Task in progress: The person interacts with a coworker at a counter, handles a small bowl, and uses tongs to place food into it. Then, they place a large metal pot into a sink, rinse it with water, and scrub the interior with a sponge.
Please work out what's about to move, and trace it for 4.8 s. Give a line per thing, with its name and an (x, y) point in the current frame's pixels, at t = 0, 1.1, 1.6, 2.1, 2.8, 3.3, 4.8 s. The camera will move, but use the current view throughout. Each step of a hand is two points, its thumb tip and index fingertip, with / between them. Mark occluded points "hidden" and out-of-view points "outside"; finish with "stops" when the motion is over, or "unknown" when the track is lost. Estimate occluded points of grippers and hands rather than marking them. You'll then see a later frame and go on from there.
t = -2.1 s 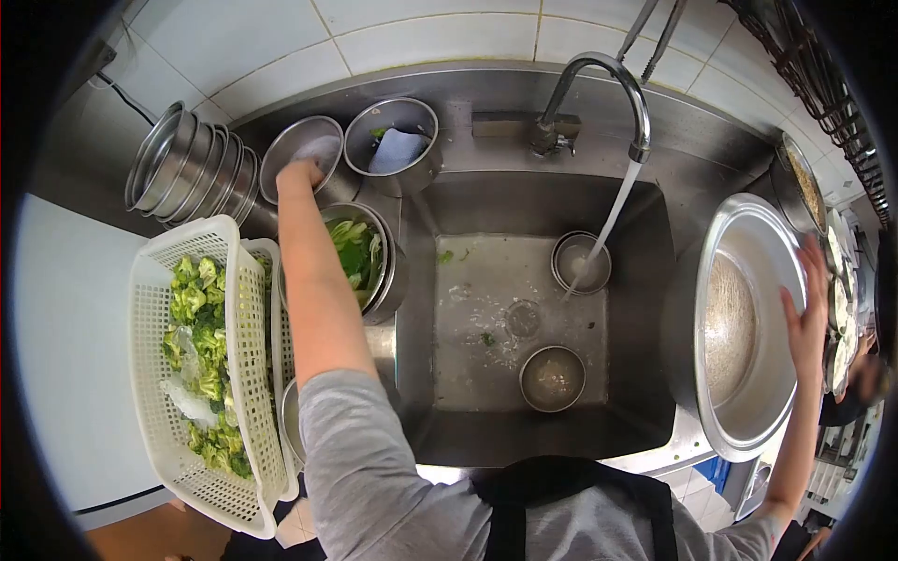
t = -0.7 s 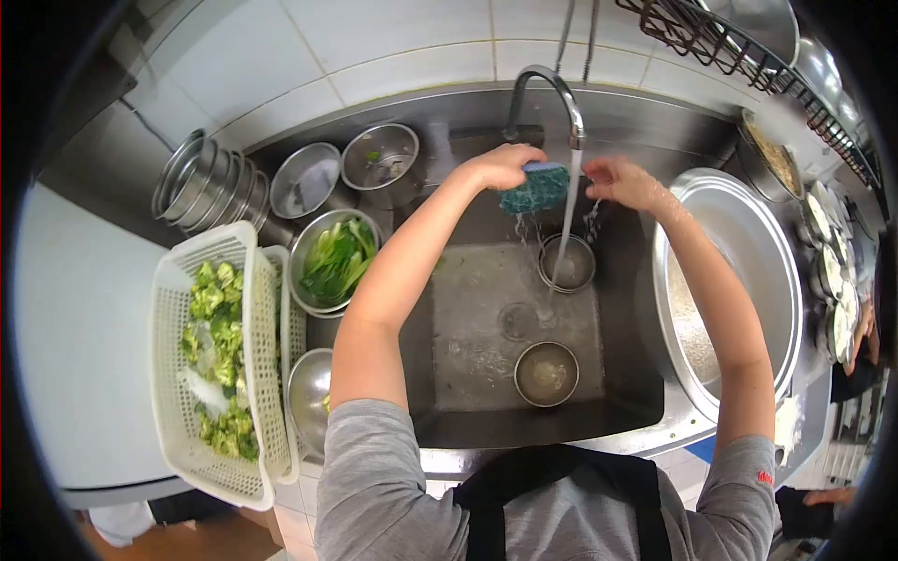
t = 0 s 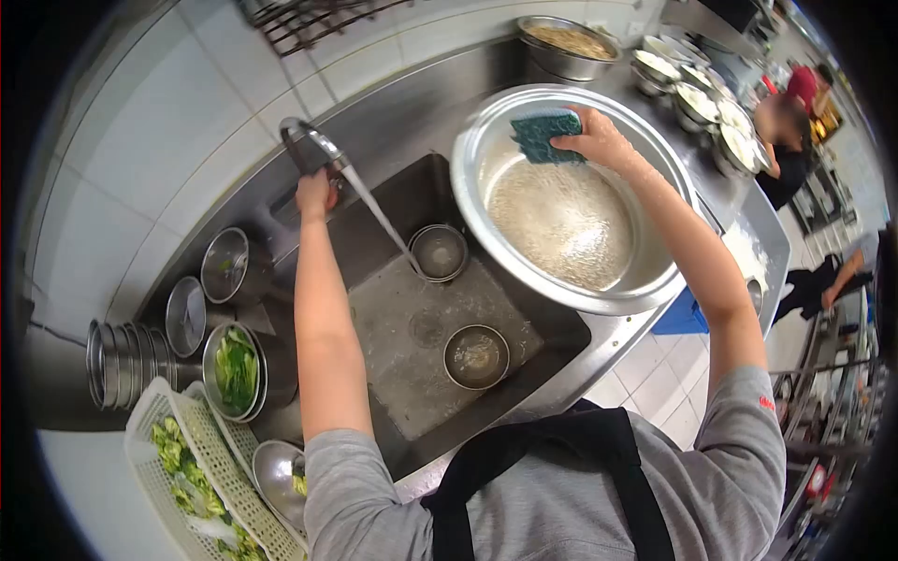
large metal pot: (572, 199) (610, 216) (610, 217) (610, 215) (613, 212) (621, 216) (621, 215)
blue and green scouring sponge: (547, 137) (511, 202) (539, 247) (558, 276) (543, 239) (566, 267) (527, 211)
left hand: (321, 167)/(331, 175) (513, 199)/(489, 175) (519, 219)/(492, 197) (532, 231)/(493, 209) (540, 238)/(506, 205) (537, 214)/(508, 186) (546, 235)/(521, 198)
right hand: (552, 145)/(548, 121) (525, 229)/(514, 225) (549, 257)/(542, 253) (552, 275)/(546, 264) (545, 243)/(543, 233) (565, 266)/(553, 264) (544, 237)/(539, 231)

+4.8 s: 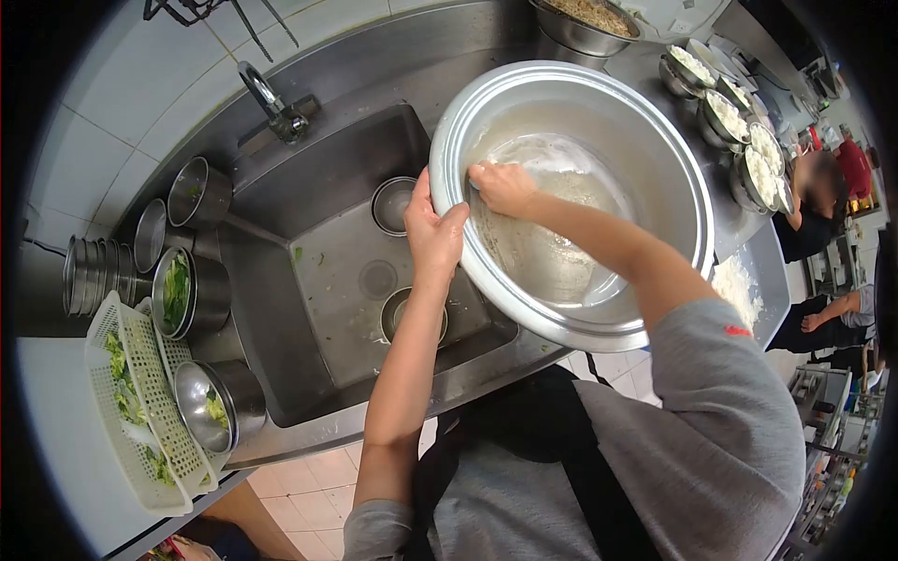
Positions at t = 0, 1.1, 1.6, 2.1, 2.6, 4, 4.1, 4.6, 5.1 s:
large metal pot: (571, 206) (562, 210) (565, 214) (562, 223) (556, 225) (559, 226) (560, 225) (560, 228) (552, 228)
blue and green scouring sponge: (481, 180) (486, 238) (497, 253) (500, 276) (495, 272) (513, 299) (493, 270) (476, 210) (460, 218)
left hand: (464, 209)/(447, 163) (447, 213)/(427, 172) (449, 215)/(432, 174) (444, 201)/(423, 166) (454, 242)/(420, 203) (450, 213)/(430, 176) (450, 213)/(431, 175) (442, 218)/(421, 182) (433, 205)/(414, 170)
right hand: (489, 212)/(487, 204) (487, 250)/(479, 248) (492, 256)/(481, 254) (499, 295)/(490, 288) (491, 263)/(488, 250) (506, 303)/(503, 297) (496, 286)/(494, 280) (482, 232)/(472, 228) (469, 246)/(464, 242)

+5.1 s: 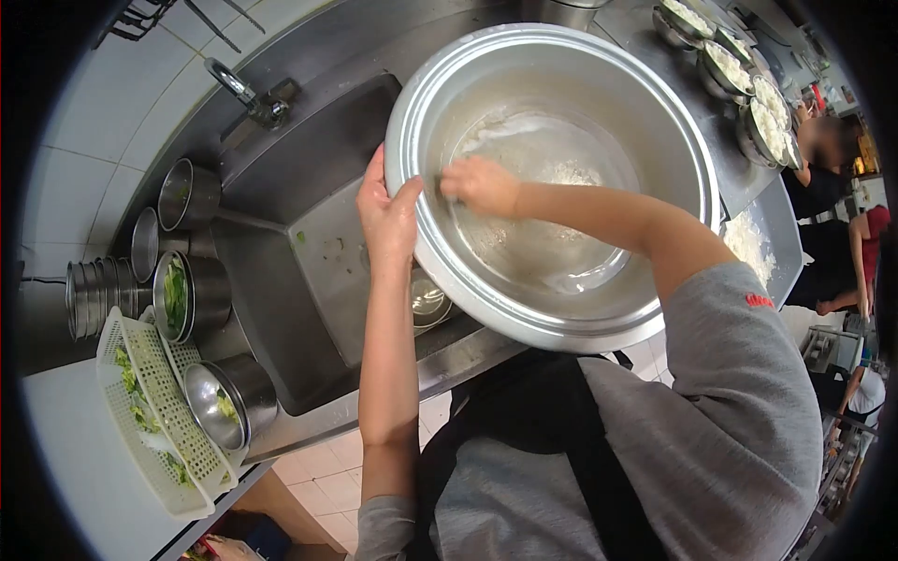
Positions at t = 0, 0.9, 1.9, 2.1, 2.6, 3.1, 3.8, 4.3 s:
large metal pot: (551, 188) (539, 177) (553, 182) (553, 179) (531, 168) (530, 172) (527, 171) (541, 174)
blue and green scouring sponge: (453, 185) (535, 147) (473, 136) (483, 247) (596, 143) (555, 232) (550, 181) (463, 129)
left hand: (418, 176)/(394, 141) (413, 182)/(385, 145) (426, 205)/(390, 165) (417, 197)/(385, 156) (399, 187)/(366, 153) (400, 184)/(374, 145) (398, 182)/(375, 140) (417, 182)/(392, 137)
right hand: (465, 213)/(460, 210) (532, 188)/(512, 173) (471, 168)/(461, 161) (492, 271)/(470, 256) (592, 156)/(585, 148) (567, 235)/(545, 224) (564, 197)/(550, 185) (484, 135)/(480, 133)

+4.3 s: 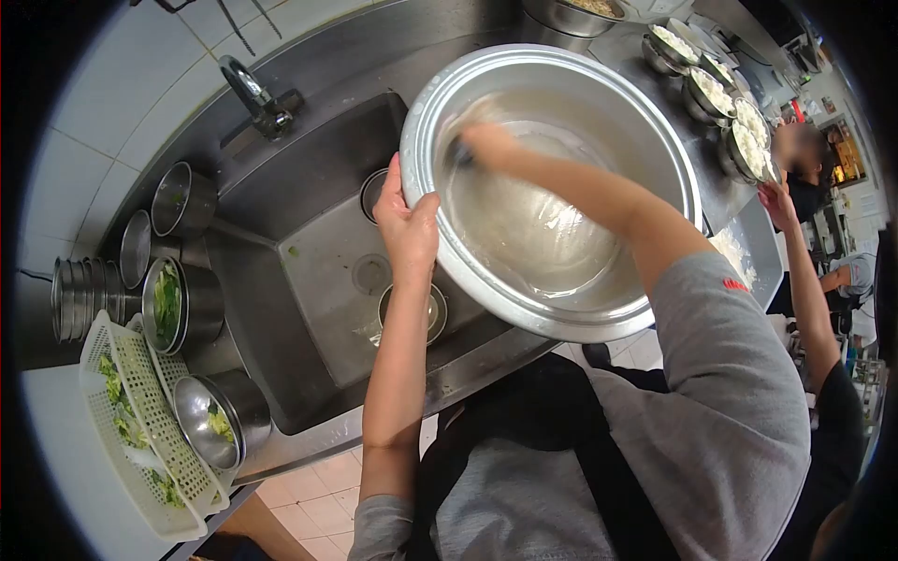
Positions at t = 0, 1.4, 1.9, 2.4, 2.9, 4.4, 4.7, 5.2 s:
large metal pot: (550, 192) (544, 190) (539, 169) (518, 196) (521, 133) (530, 171) (568, 197) (557, 188)
blue and green scouring sponge: (466, 150) (613, 236) (445, 203) (535, 47) (630, 220) (529, 271) (453, 129) (442, 143)
left hand: (433, 196)/(408, 152) (428, 187)/(399, 153) (353, 180)/(390, 151) (387, 214)/(358, 181) (401, 155)/(379, 128) (392, 143)/(385, 127) (433, 209)/(420, 185) (401, 179)/(402, 159)
right hand: (486, 157)/(482, 155) (606, 238)/(602, 227) (440, 209)/(436, 189) (531, 57)/(531, 41) (618, 244)/(619, 218) (524, 288)/(487, 261) (432, 132)/(444, 128) (424, 145)/(434, 151)

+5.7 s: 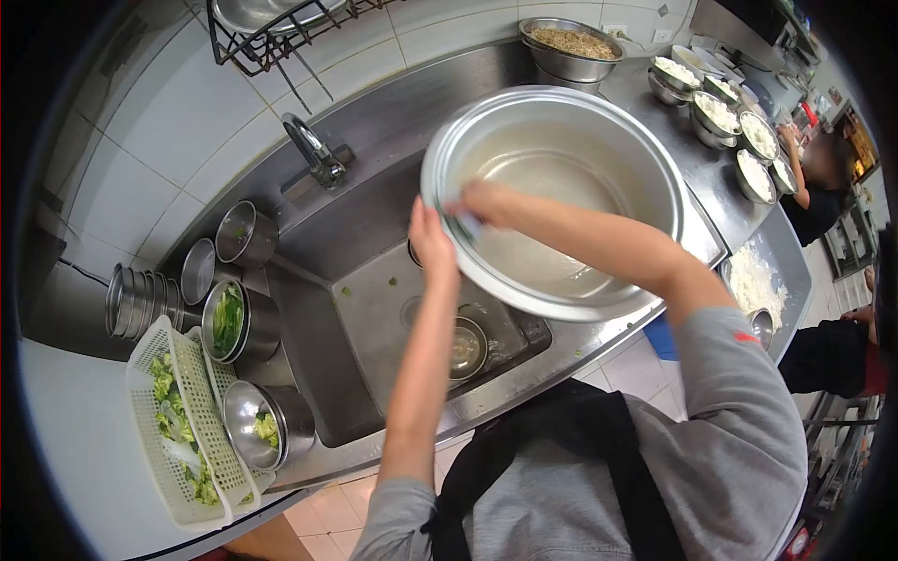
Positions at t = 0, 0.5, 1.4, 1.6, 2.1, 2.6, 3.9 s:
large metal pot: (554, 203) (548, 214) (544, 200) (563, 216) (572, 206) (549, 189) (434, 147)
blue and green scouring sponge: (464, 219) (493, 281) (630, 228) (507, 133) (489, 248) (445, 160) (186, 268)
left hand: (430, 207)/(426, 194) (429, 200)/(421, 185) (441, 213)/(410, 184) (454, 207)/(429, 172) (470, 221)/(436, 195) (440, 208)/(413, 198) (352, 173)/(348, 170)
right hand: (460, 216)/(467, 216) (481, 258)/(481, 268) (622, 237)/(610, 235) (542, 147)/(520, 144) (488, 226)/(487, 234) (434, 163)/(435, 162) (428, 235)/(385, 198)

